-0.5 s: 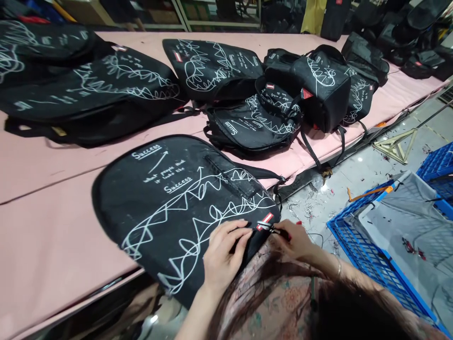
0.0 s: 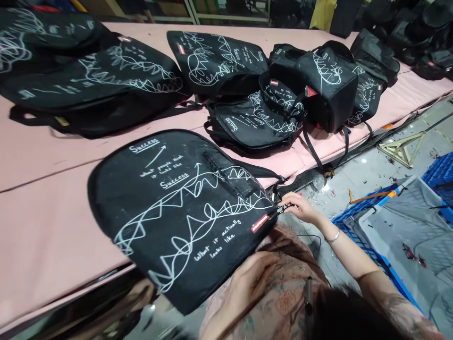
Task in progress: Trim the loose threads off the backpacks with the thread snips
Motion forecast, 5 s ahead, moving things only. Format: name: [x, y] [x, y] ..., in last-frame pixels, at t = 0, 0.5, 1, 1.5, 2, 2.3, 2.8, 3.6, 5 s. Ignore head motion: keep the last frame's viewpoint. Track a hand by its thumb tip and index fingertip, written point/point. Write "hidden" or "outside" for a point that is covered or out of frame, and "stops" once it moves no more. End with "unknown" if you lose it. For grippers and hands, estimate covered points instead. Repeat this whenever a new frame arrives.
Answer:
thread snips with red ribbon: [285, 207] [281, 206] [275, 208] [265, 219] [280, 202] [280, 203] [280, 202] [278, 201] [267, 210]
right hand: [284, 210]/[279, 207] [280, 207]/[275, 207] [276, 209]/[271, 210] [269, 215]/[262, 220] [279, 207]/[276, 206] [280, 208]/[277, 208] [281, 206]/[277, 206] [278, 204]/[275, 205] [265, 214]/[261, 216]

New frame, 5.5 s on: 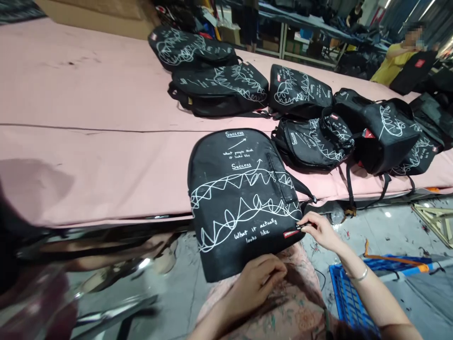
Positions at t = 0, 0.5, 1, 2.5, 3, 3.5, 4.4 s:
black backpack with white scribble print: [244, 200] [244, 200] [240, 202] [240, 207] [245, 199] [212, 228] [214, 231]
thread snips with red ribbon: [304, 225] [310, 227] [314, 228] [297, 230] [307, 228] [306, 255] [283, 260]
left hand: [282, 274]/[285, 279] [162, 255]/[167, 243] [197, 269]/[205, 256] unknown

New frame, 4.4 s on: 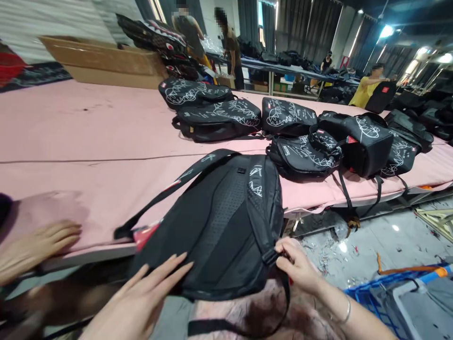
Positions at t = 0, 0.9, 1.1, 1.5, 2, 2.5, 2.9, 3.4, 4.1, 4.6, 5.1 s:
black backpack with white scribble print: [216, 227] [224, 222] [224, 221] [224, 221] [227, 219] stops
thread snips with red ribbon: [285, 255] [277, 250] [268, 253] [262, 256] [279, 242] [268, 256] [278, 233] [260, 221] [258, 250] [253, 249] [251, 252]
left hand: [166, 293]/[200, 264] [230, 260]/[233, 265] [233, 261]/[234, 266] [238, 260]/[240, 266] [258, 257]/[254, 257] [247, 257]/[249, 261] [238, 250]/[238, 247] [253, 260]/[241, 250] [238, 258]/[232, 250] [238, 258]/[232, 250] [242, 258]/[236, 252]
right hand: [276, 259]/[273, 261] [278, 257]/[275, 255] [268, 255]/[267, 251] [263, 255]/[265, 258] [277, 247]/[276, 242] [270, 258]/[271, 258] [271, 238]/[271, 233] [250, 226]/[258, 231] [266, 249]/[260, 246] [265, 248]/[257, 248] [262, 249]/[254, 247]

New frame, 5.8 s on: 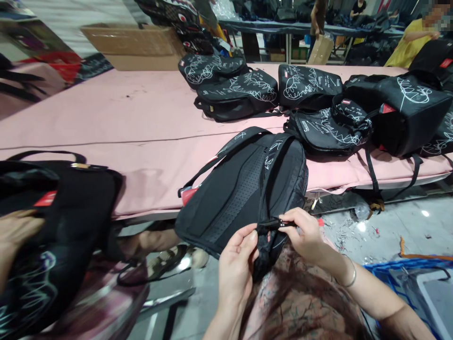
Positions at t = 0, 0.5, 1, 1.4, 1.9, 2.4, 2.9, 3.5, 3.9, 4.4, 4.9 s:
thread snips with red ribbon: [278, 224] [284, 235] [306, 239] [278, 264] [266, 261] [283, 251] [273, 253] [268, 257] [269, 258] [277, 256] [298, 200]
left hand: [261, 234]/[256, 228] [241, 307]/[233, 266] [205, 283]/[204, 251] [245, 286]/[239, 242] [252, 286]/[245, 241] [235, 286]/[241, 247] [243, 269]/[249, 295] [255, 270]/[257, 300] [255, 271]/[256, 303] [256, 269]/[254, 298] unknown
right hand: [282, 224]/[278, 223] [270, 239]/[280, 241] [298, 241]/[298, 239] [279, 271]/[269, 262] [274, 263]/[266, 262] [281, 255]/[277, 248] [282, 254]/[273, 248] [280, 259]/[271, 255] [282, 258]/[274, 257] [285, 255]/[277, 256] [287, 203]/[288, 195]

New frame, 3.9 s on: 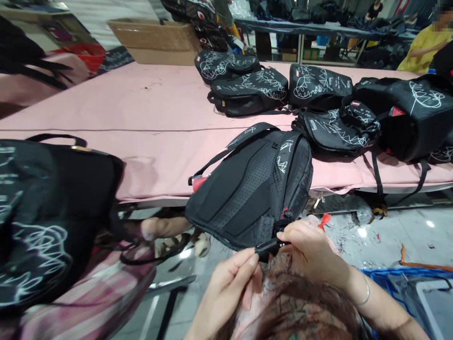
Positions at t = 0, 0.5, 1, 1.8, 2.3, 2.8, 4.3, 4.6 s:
black backpack with white scribble print: [253, 187] [254, 188] [250, 189] [243, 190] [243, 188] [253, 197] [282, 203] [284, 201]
thread snips with red ribbon: [273, 245] [281, 243] [302, 194] [292, 187] [299, 186] [288, 215] [271, 221] [267, 222]
right hand: [285, 246]/[277, 244] [289, 243]/[281, 243] [292, 196]/[293, 189] [292, 187]/[291, 186] [296, 188]/[295, 185] [279, 217]/[283, 219] [278, 224]/[273, 223] [273, 225]/[269, 221]

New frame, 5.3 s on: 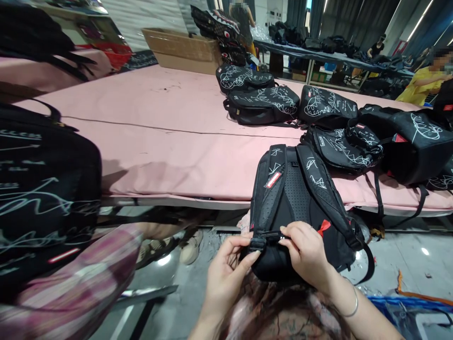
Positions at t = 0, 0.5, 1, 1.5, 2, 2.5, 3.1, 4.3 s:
thread snips with red ribbon: [275, 234] [272, 235] [280, 210] [254, 204] [251, 222] [249, 226] [250, 226] [287, 204]
left hand: [257, 252]/[248, 246] [258, 254]/[250, 248] [257, 248]/[243, 240] [237, 237]/[230, 224] [235, 235]/[241, 228] [241, 235]/[245, 227] [245, 235]/[249, 228] [248, 244]/[235, 227]
right hand: [285, 237]/[278, 238] [279, 237]/[274, 237] [269, 218]/[271, 214] [244, 208]/[251, 209] [259, 224]/[255, 221] [257, 226]/[254, 224] [257, 226]/[253, 224] [275, 202]/[274, 216]

